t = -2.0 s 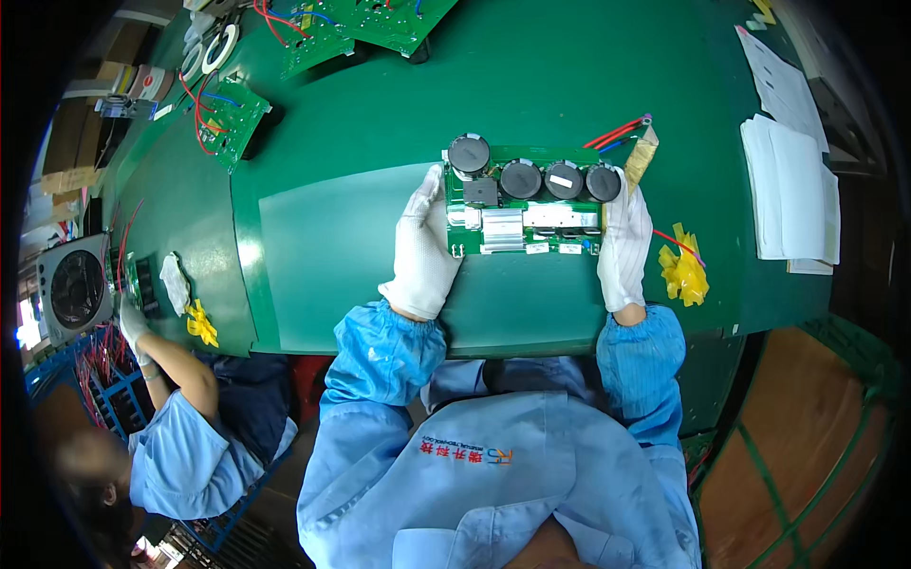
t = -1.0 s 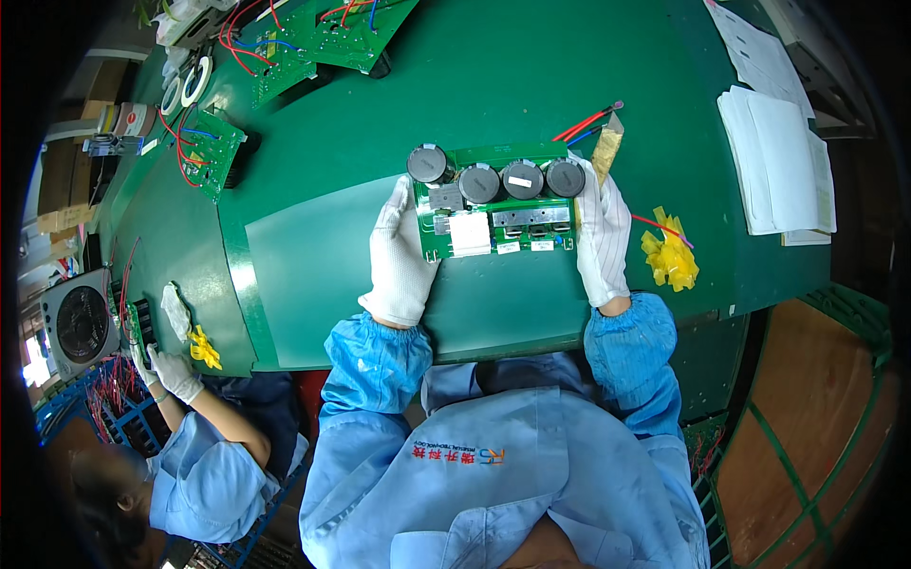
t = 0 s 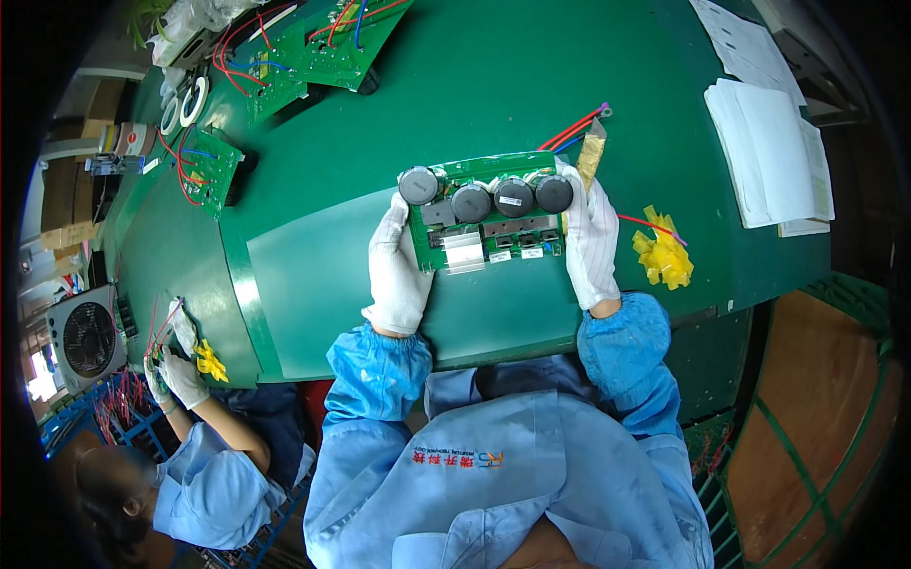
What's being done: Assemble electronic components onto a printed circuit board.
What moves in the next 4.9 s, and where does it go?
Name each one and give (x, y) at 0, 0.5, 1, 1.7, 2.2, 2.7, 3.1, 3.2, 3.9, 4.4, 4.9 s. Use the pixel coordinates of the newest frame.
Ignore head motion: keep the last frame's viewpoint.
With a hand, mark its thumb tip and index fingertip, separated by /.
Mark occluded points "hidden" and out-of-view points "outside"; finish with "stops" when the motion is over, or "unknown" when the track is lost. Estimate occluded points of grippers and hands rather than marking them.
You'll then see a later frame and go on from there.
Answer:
green circuit board with capacitors and wires: (485, 212) (489, 216) (491, 214) (498, 220) (491, 224) (447, 184) (479, 218) (481, 222) (492, 227) stops
tape-wrapped blade tool: (589, 154) (609, 254) (563, 230) (597, 251) (614, 249) (631, 245) (638, 240) (646, 239) (605, 252) (514, 221) (511, 221)
left hand: (396, 204)/(418, 184) (399, 200)/(426, 183) (404, 200)/(426, 182) (417, 217)/(422, 213) (428, 262)/(444, 225) (353, 167)/(384, 148) (384, 184)/(427, 178) (382, 191)/(409, 175) (374, 197)/(403, 187) (377, 192)/(432, 212) (385, 188)/(432, 211)
right hand: (568, 184)/(560, 167) (605, 259)/(614, 239) (590, 250)/(585, 228) (607, 267)/(611, 249) (613, 267)/(612, 255) (629, 262)/(625, 248) (637, 263)/(630, 252) (644, 262)/(635, 251) (602, 262)/(607, 227) (539, 242)/(529, 211) (538, 241)/(521, 209)

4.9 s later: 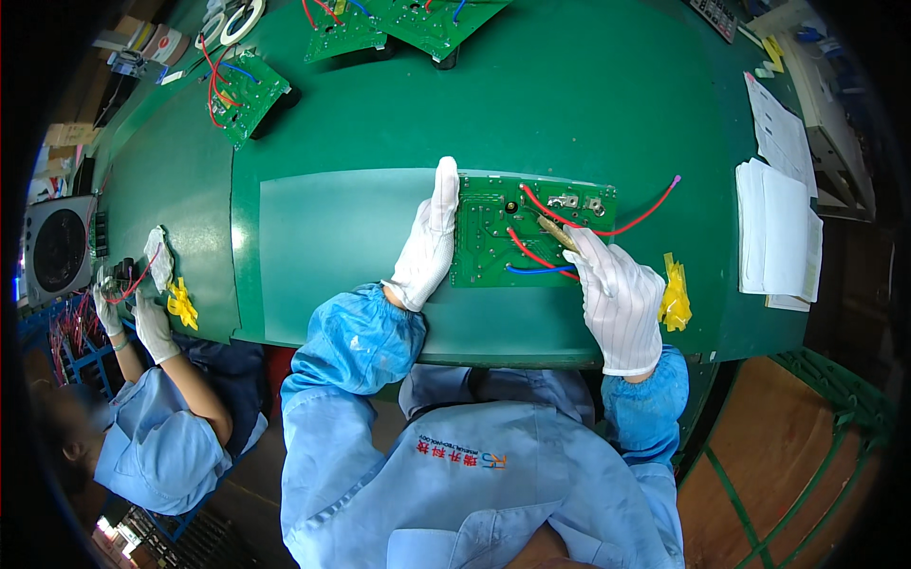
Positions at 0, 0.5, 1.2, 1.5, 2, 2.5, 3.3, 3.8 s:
green circuit board with capacitors and wires: (534, 233) (533, 231) (532, 228) (531, 233) (545, 240) (545, 243) stops
tape-wrapped blade tool: (559, 235) (555, 235) (578, 178) (548, 176) (576, 196) (612, 161) (713, 250) (677, 260)
left hand: (445, 167)/(470, 203) (444, 163)/(473, 198) (449, 168)/(475, 195) (496, 206)/(508, 175) (505, 221)/(520, 188) (497, 223)/(521, 189) (461, 164)/(512, 186) (456, 166)/(504, 185)
right hand: (577, 260)/(575, 227) (576, 259)/(570, 224) (525, 253)/(574, 208) (548, 244)/(563, 219) (566, 283)/(593, 278) (632, 203)/(633, 196) (685, 273)/(676, 247) (652, 284)/(648, 261)

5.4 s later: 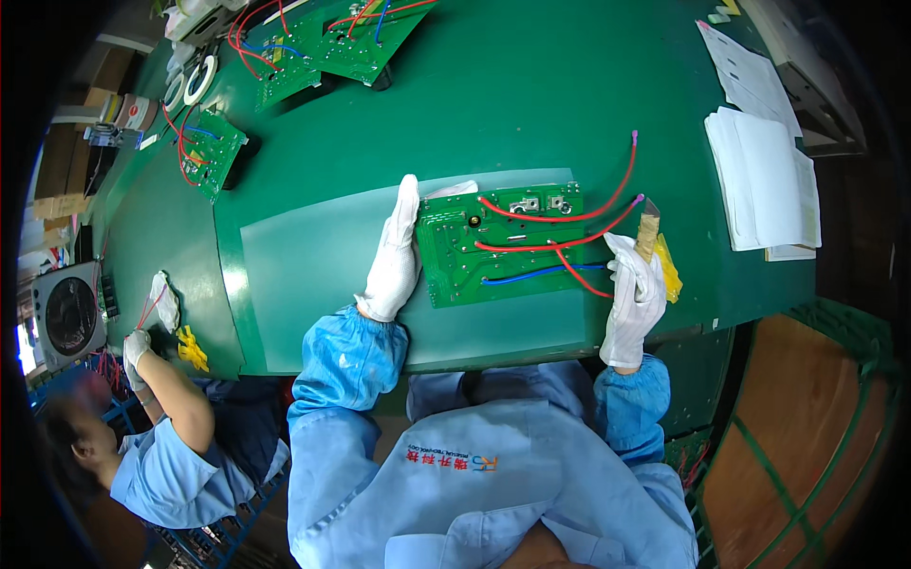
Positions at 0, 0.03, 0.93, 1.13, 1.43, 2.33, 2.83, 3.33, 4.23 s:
green circuit board with capacitors and wires: (501, 245) (501, 244) (498, 241) (497, 240) (435, 206) (474, 260) (467, 248) (284, 292) (256, 311)
green circuit board with capacitors and wires: (367, 38) (367, 38) (367, 38) (367, 38) (367, 38) (367, 38) (367, 38) (367, 38) (388, 21)
left hand: (400, 179)/(464, 188) (399, 179)/(464, 188) (434, 197)/(464, 192) (453, 212)/(460, 186) (423, 247)/(374, 175) (534, 378)/(544, 358) (474, 305)/(471, 252) (241, 332)/(245, 305) (430, 29)/outside
right hand: (623, 266)/(619, 249) (622, 266)/(619, 249) (617, 262)/(615, 241) (616, 261)/(615, 241) (615, 259)/(614, 239) (630, 256)/(617, 234) (630, 253)/(616, 233) (623, 256)/(612, 235) (628, 261)/(638, 227)

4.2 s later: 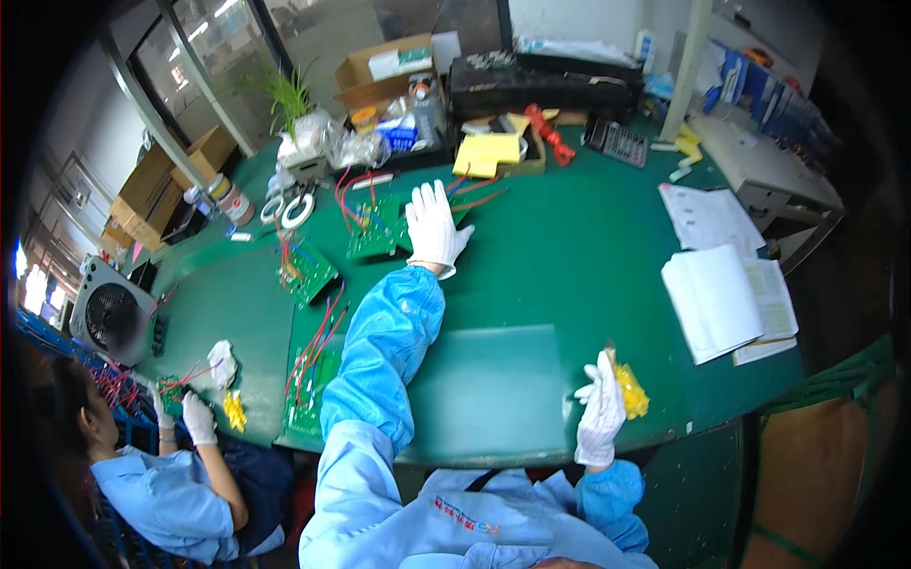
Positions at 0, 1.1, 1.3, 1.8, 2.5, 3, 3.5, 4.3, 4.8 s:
green circuit board with capacitors and wires: (440, 218) (499, 407) (498, 409) (504, 410) (502, 406) (494, 396) (509, 411) stops
tape-wrapped blade tool: (611, 357) (556, 409) (552, 401) (564, 399) hidden hidden (600, 424) (588, 418) (581, 414)
strip of yellow tape: hidden (521, 394) (521, 394) (520, 397) (570, 336) hidden hidden hidden hidden
left hand: (466, 227)/(436, 183) (536, 445)/(545, 427) (538, 441)/(545, 428) (541, 443)/(549, 429) (540, 440)/(546, 426) (520, 425)/(538, 410) (549, 379)/(534, 379) (547, 375)/(543, 377) (547, 374)/(545, 377)
right hand: (597, 388)/(601, 360) (575, 421)/(561, 386) (565, 412)/(548, 374) (566, 410)/(538, 388) (591, 359)/(580, 334) (654, 405)/(664, 368) (602, 433)/(603, 411) (580, 435)/(565, 413) (582, 422)/(564, 407)

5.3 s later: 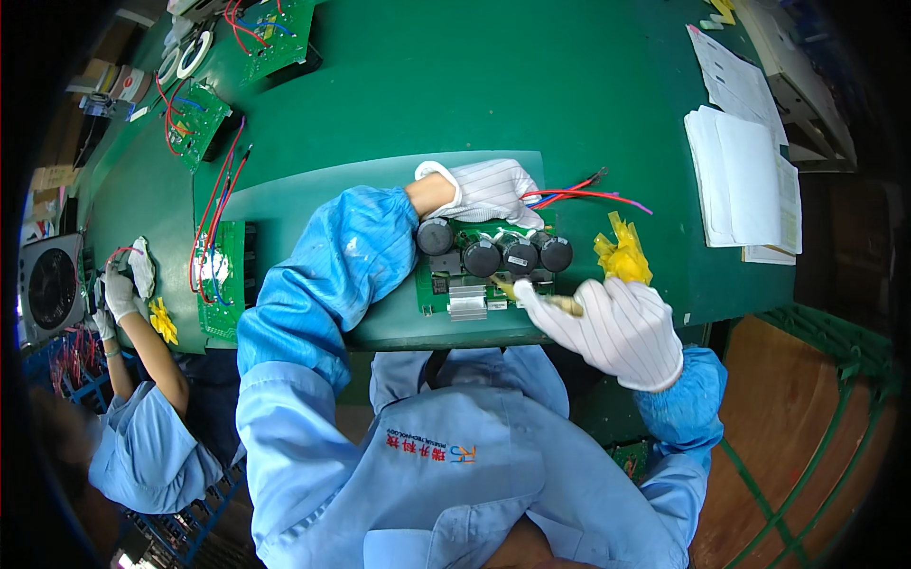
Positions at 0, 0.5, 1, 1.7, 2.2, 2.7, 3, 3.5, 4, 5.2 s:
green circuit board with capacitors and wires: (485, 269) (482, 268) (484, 267) (480, 267) (479, 267) (491, 268) (501, 265) (494, 256) (491, 255) (527, 283)
tape-wrapped blade tool: (558, 302) (560, 287) (561, 275) (557, 275) (557, 290) (521, 297) (526, 328) (517, 324) (492, 334) (501, 282)
left hand: (525, 219)/(531, 223) (529, 226)/(525, 227) (534, 227)/(521, 225) (525, 223)/(508, 218) (524, 223)/(518, 223) (510, 214)/(508, 217) (501, 209)/(499, 212) (486, 204)/(486, 208) (465, 196)/(466, 200) (447, 218)/(445, 222)
right hand: (577, 303)/(536, 285) (641, 305)/(655, 272) (587, 298)/(581, 261) (575, 287)/(567, 268) (573, 302)/(569, 281) (558, 318)/(539, 279) (556, 341)/(542, 308) (532, 343)/(536, 314) (515, 349)/(516, 325) (560, 304)/(523, 260)

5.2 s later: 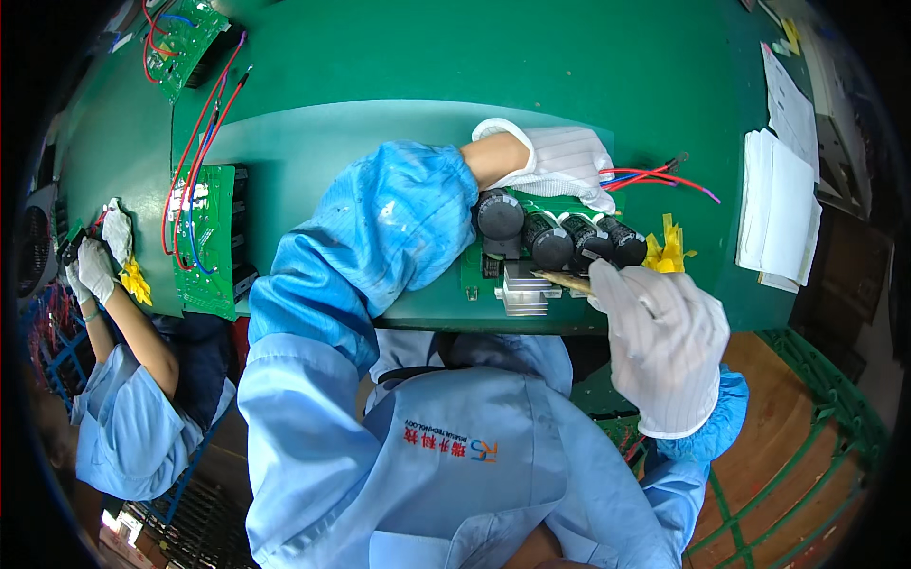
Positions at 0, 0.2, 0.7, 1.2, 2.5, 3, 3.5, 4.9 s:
green circuit board with capacitors and wires: (541, 249) (546, 249) (556, 252) (556, 250) (535, 177) (489, 91) (449, 158) (540, 212)
tape-wrapped blade tool: (565, 280) (555, 277) (544, 275) (591, 283) (657, 367) (658, 361) (647, 351) (586, 211)
left hand: (466, 165)/(463, 169) (471, 165)/(468, 169) (486, 168)/(486, 171) (492, 158)/(492, 161) (584, 153)/(579, 144) (571, 97)/(563, 71) (531, 139)/(528, 107) (617, 186)/(602, 174)
right hand: (620, 316)/(600, 266) (608, 311)/(596, 263) (596, 311)/(580, 266) (639, 324)/(624, 272) (662, 387)/(682, 376) (662, 382)/(681, 368) (657, 373)/(676, 357) (641, 244)/(631, 212)

